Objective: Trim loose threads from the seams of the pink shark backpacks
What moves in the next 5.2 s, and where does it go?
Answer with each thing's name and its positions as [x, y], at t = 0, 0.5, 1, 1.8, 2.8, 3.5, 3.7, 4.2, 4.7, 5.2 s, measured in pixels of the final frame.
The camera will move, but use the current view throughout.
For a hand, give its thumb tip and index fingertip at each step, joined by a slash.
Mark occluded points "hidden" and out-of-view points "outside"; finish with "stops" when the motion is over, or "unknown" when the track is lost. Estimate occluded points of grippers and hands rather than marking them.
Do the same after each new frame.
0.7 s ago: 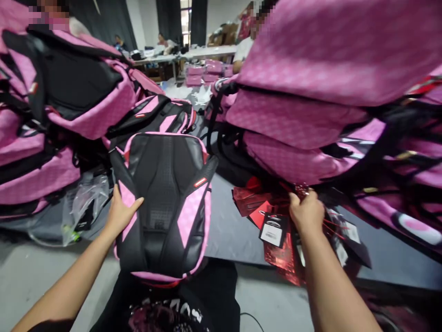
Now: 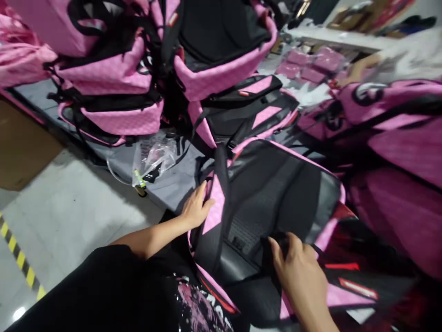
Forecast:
pink shark backpack with black back panel: [266, 226] [269, 217] [255, 212] [241, 235] [234, 236] [229, 224] [233, 224] [233, 216] [248, 225] [232, 202]
green thread trimming tool: [139, 178] [139, 178] [192, 174] [279, 246] [243, 301] [264, 290] [271, 294] [276, 289] [305, 309] [348, 297]
left hand: [210, 197]/[201, 179] [173, 178]/[172, 174] [170, 179]/[164, 165] unknown
right hand: [275, 240]/[290, 236] [199, 208]/[197, 205] [193, 177]/[191, 172] [279, 252]/[279, 244] [237, 266]/[237, 261] [255, 260]/[263, 252] [258, 267]/[277, 255] [271, 263]/[281, 259] [289, 275]/[293, 267] [311, 257]/[303, 260]

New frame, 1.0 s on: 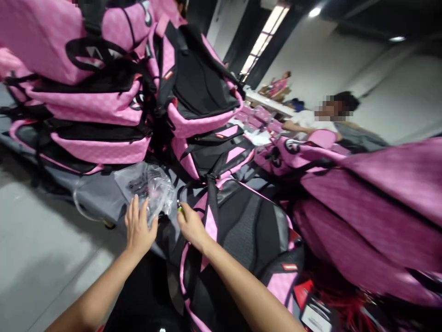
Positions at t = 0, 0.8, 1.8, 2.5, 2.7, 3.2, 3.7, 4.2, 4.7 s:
pink shark backpack with black back panel: [242, 249] [229, 273] [226, 277] [219, 263] [223, 263] [223, 254] [237, 264] [220, 239] [216, 232]
green thread trimming tool: [180, 209] [269, 286] outside outside outside outside outside outside [324, 318]
right hand: [180, 212]/[178, 205] [264, 289]/[264, 280] [234, 317]/[232, 310] [247, 304]/[253, 293] [253, 313]/[266, 296] [261, 305]/[270, 300] [278, 316]/[280, 306] [292, 292]/[286, 295] [289, 284]/[285, 290]

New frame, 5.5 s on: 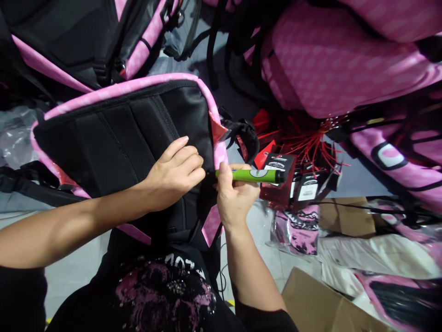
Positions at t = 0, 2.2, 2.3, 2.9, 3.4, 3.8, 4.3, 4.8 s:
pink shark backpack with black back panel: [131, 152] [163, 270] [165, 247] [176, 212] [162, 215] [173, 209] [171, 202] [167, 199]
green thread trimming tool: [250, 175] [192, 231] [190, 223] [172, 201] [190, 205] [211, 201] [198, 187] [193, 185]
right hand: [220, 161]/[220, 172] [172, 219]/[158, 190] [173, 203]/[162, 182] [157, 193]/[151, 177] [169, 196]/[175, 178] [196, 199]/[189, 188] [182, 187]/[180, 179] [180, 179]/[182, 175]

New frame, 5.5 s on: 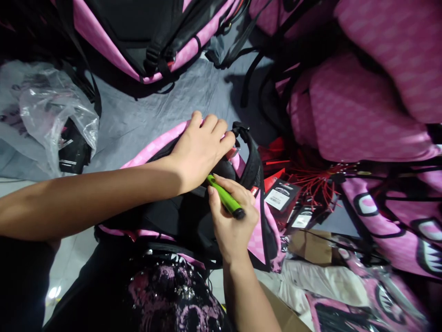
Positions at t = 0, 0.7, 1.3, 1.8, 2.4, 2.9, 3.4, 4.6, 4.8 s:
pink shark backpack with black back panel: [190, 203] [189, 204] [194, 199] [196, 209] [206, 220] [201, 232] [192, 217] stops
green thread trimming tool: [225, 196] [224, 196] [229, 198] [205, 196] [213, 201] [207, 204] [187, 184] [191, 183] [191, 181]
left hand: [210, 158]/[226, 138] [213, 160]/[227, 139] [210, 154]/[226, 137] [190, 158]/[224, 133] [177, 159]/[211, 121] [167, 158]/[208, 119] [164, 157]/[205, 118] [165, 156]/[203, 119] [167, 157]/[203, 120]
right hand: [214, 191]/[217, 185] [213, 189]/[216, 185] [210, 187]/[213, 183] [197, 186]/[201, 188] [202, 199]/[202, 200] [192, 197]/[193, 188] [176, 185]/[175, 174] [179, 181]/[176, 169] [179, 181]/[176, 169]

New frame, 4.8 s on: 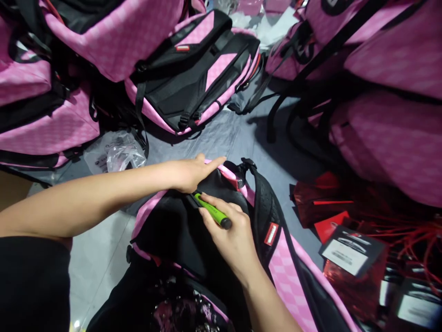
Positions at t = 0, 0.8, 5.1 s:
pink shark backpack with black back panel: [218, 244] [217, 248] [202, 227]
left hand: [193, 188]/[224, 159] [193, 187]/[223, 159] [180, 178]/[197, 155]

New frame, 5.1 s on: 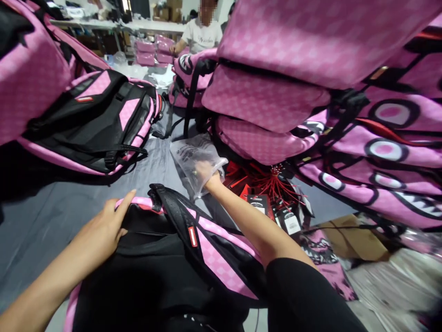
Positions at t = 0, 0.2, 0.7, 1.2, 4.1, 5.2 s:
pink shark backpack with black back panel: [159, 263] [164, 269] [162, 269] [151, 300] [170, 258] [158, 291]
green thread trimming tool: hidden hidden [226, 195] [207, 286] [274, 174] [149, 123]
small black card: hidden hidden [212, 192] [169, 261] hidden hidden
bunch of red and black hang tags: [269, 198] [269, 198] [269, 198] [269, 198] [262, 199] [143, 168]
left hand: [120, 223]/[131, 193] [120, 225]/[134, 192] [125, 224]/[135, 190] [175, 250]/[176, 237] [126, 219]/[129, 195] [130, 249]/[119, 215]

